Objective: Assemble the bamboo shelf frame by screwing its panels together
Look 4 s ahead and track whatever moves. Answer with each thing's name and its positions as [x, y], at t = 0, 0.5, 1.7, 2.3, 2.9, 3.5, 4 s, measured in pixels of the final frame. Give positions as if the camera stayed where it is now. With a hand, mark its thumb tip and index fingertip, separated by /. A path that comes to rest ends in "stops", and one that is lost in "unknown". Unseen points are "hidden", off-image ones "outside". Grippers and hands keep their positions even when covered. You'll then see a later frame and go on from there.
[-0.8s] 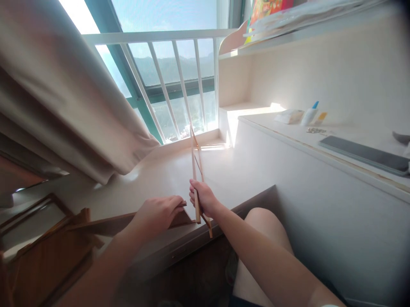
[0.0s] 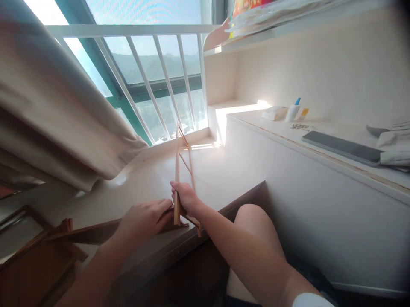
bamboo shelf panel: [114, 231] [114, 232] [130, 223] [125, 227] [141, 220] [140, 220] [134, 221]
left hand: [171, 212]/[167, 215] [169, 216]/[164, 218] [177, 226]/[180, 205] [171, 214]/[177, 207] [171, 208]/[183, 200] stops
right hand: [171, 181]/[176, 192] [172, 179]/[175, 192] [173, 177]/[176, 193] [191, 192]/[193, 203] [191, 230]/[190, 241] stops

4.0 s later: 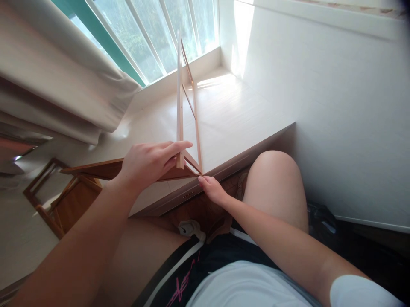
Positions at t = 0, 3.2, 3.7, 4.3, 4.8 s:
small metal screw: hidden outside [209, 176] [204, 174] [203, 174]
right hand: [199, 177]/[202, 187] outside [211, 173]/[211, 174] [205, 173]/[205, 175] [205, 173]/[203, 174]

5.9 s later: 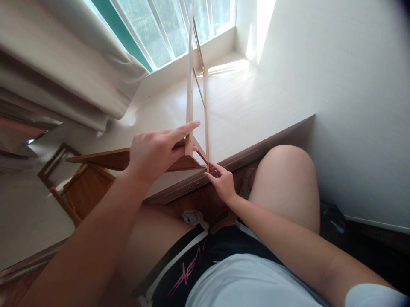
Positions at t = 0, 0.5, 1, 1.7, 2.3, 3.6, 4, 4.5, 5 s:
bamboo ladder-like side frame: [198, 92] [199, 92] [210, 90] [204, 88] [199, 95] [204, 94] [203, 95] [201, 93] [202, 88]
bamboo shelf panel: [131, 159] [132, 157] [133, 149] [141, 154] [133, 159] [139, 157] stops
left hand: [191, 145]/[193, 123] [185, 142]/[189, 117] [202, 149]/[216, 129] [186, 142]/[198, 135] [193, 143]/[199, 137] [194, 141]/[202, 133] [195, 141]/[201, 132] [198, 142]/[203, 132] [204, 143]/[204, 133]
right hand: [206, 173]/[208, 163] [206, 173]/[208, 162] [208, 172]/[208, 161] [209, 171]/[211, 159] [211, 173]/[213, 163] [217, 164]/[213, 163] [216, 164]/[214, 163] [215, 170]/[214, 169] [214, 170]/[213, 169]

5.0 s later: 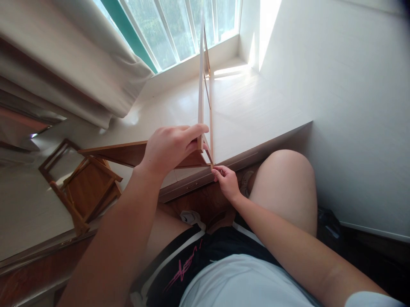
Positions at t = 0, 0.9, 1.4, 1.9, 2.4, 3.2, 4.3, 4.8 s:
right hand: [213, 170]/[213, 169] [227, 163]/[221, 162] [221, 163]/[221, 163] [220, 163]/[221, 164] [220, 163]/[221, 165] [222, 167]/[222, 162] [221, 168]/[217, 162] [221, 161]/[225, 161]

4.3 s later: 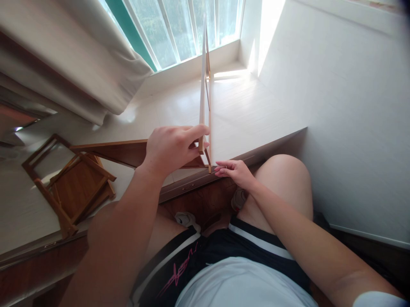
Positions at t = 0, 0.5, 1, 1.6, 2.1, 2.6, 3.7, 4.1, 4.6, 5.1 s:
right hand: [219, 170]/[216, 163] [220, 163]/[223, 163] [222, 165]/[218, 163] [223, 166]/[216, 162] [227, 160]/[220, 159] [227, 158]/[219, 161] [224, 167]/[222, 165] [223, 165]/[219, 173] [223, 162]/[219, 173] [233, 170]/[224, 164]

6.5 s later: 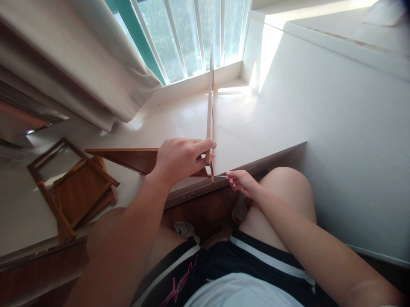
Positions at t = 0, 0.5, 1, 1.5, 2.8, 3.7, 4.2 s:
right hand: [227, 173]/[227, 179] [233, 179]/[231, 173] [229, 178]/[229, 175] [228, 178]/[229, 177] stops

